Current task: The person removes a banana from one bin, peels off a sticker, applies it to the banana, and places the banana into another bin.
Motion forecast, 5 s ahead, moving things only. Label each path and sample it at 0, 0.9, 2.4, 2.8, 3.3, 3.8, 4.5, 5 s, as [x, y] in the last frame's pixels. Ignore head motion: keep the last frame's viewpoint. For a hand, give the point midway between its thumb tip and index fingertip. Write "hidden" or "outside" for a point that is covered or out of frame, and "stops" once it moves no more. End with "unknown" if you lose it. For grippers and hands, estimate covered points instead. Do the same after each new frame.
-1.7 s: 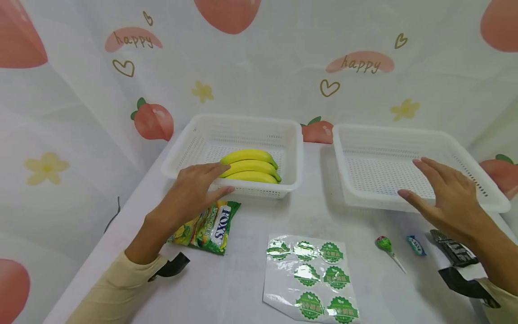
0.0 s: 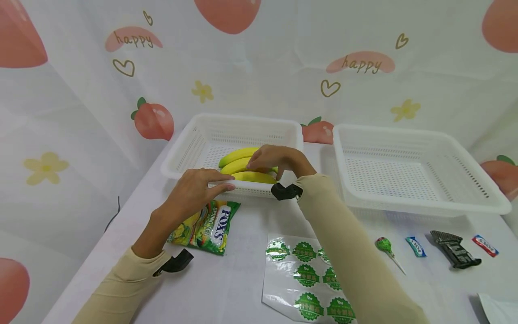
yellow banana: [252, 177] [251, 152] [304, 212] [305, 209] stops
round green sticker: [278, 249] [278, 249] [278, 249] [278, 249] [278, 249] [281, 245] [285, 241] [290, 225]
left hand: [229, 185] [230, 185] [266, 226] [275, 248] [272, 247] [278, 240] [275, 244] [283, 227]
right hand: [245, 169] [257, 154] [313, 213] [314, 210] [297, 226] [282, 253] [292, 243] [300, 233]

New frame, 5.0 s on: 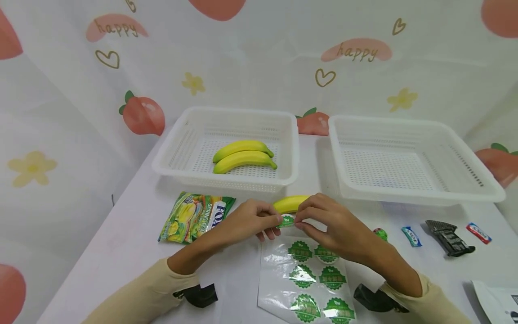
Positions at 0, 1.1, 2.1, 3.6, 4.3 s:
yellow banana: [301, 202] [303, 207] [302, 211] [313, 215] [321, 218]
round green sticker: [287, 221] [301, 207] [300, 212] [308, 212] [319, 217]
left hand: [280, 223] [297, 208] [295, 211] [324, 208] [346, 177]
right hand: [297, 229] [308, 204] [298, 215] [312, 220] [330, 224]

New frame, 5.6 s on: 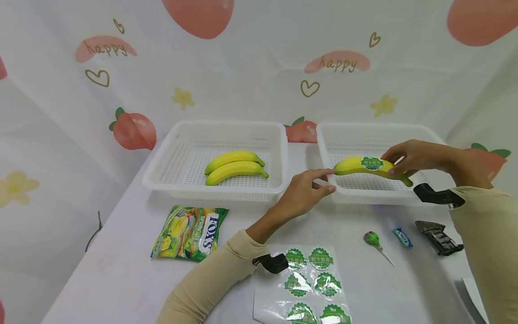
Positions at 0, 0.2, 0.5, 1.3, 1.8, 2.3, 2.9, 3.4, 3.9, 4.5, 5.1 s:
yellow banana: [372, 166] [369, 176] [368, 182] [363, 182] stops
round green sticker: [372, 164] [369, 174] [366, 181] stops
left hand: [334, 181] [335, 181] [335, 181] [335, 181] [334, 188] [283, 203] [237, 190] stops
right hand: [385, 170] [383, 179] [382, 184] [353, 181] [348, 191] [348, 190] [346, 189] [293, 159] [241, 149] [239, 160] [244, 172]

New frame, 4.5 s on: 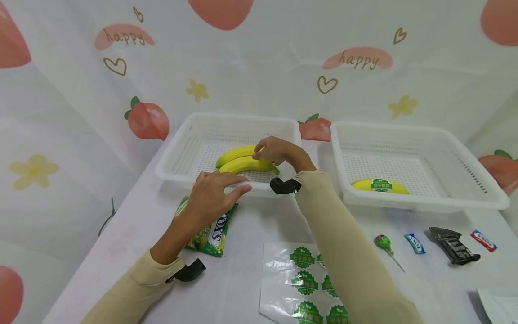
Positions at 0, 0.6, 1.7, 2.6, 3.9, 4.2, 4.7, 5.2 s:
yellow banana: [248, 164] [246, 168] [287, 173] [303, 214] stops
sheet of green stickers: [306, 283] [306, 283] [306, 283] [306, 283] [296, 277] [295, 276] stops
round green sticker: [303, 257] [303, 257] [303, 257] [303, 257] [303, 257] [294, 246] [291, 239] [295, 232]
left hand: [246, 185] [246, 185] [246, 185] [260, 197] [280, 244] [279, 236] [279, 237] [284, 243]
right hand: [250, 156] [255, 168] [307, 178] [317, 217] [298, 246] [291, 255] [299, 250] [303, 237]

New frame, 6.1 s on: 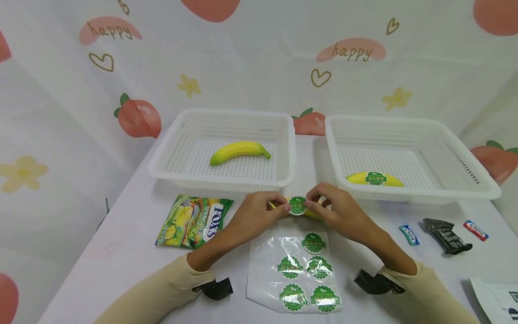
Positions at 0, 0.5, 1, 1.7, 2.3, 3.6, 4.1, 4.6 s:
yellow banana: [298, 207] [299, 208] [297, 214] [295, 214] [295, 218] [303, 221] [328, 218] [382, 154]
round green sticker: [297, 206] [298, 206] [293, 213] [293, 214] [293, 217] [299, 219] [327, 218] [389, 153]
left hand: [288, 210] [290, 208] [288, 214] [289, 215] [288, 219] [345, 178] stops
right hand: [304, 206] [305, 208] [300, 211] [292, 217] [295, 221] [314, 228] [344, 221] [403, 161]

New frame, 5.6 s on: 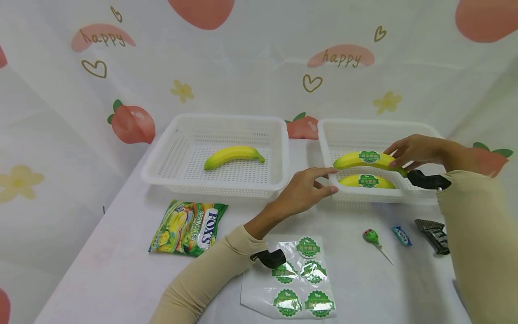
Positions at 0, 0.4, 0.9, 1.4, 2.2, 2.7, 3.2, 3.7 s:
yellow banana: [369, 159] [364, 168] stops
round green sticker: [369, 157] [363, 166] stops
left hand: [337, 181] [337, 182] [337, 181] [337, 182] [291, 208] [239, 188] stops
right hand: [387, 162] [381, 169] [370, 163] [350, 187] [349, 190] [349, 190] [318, 168] [252, 146]

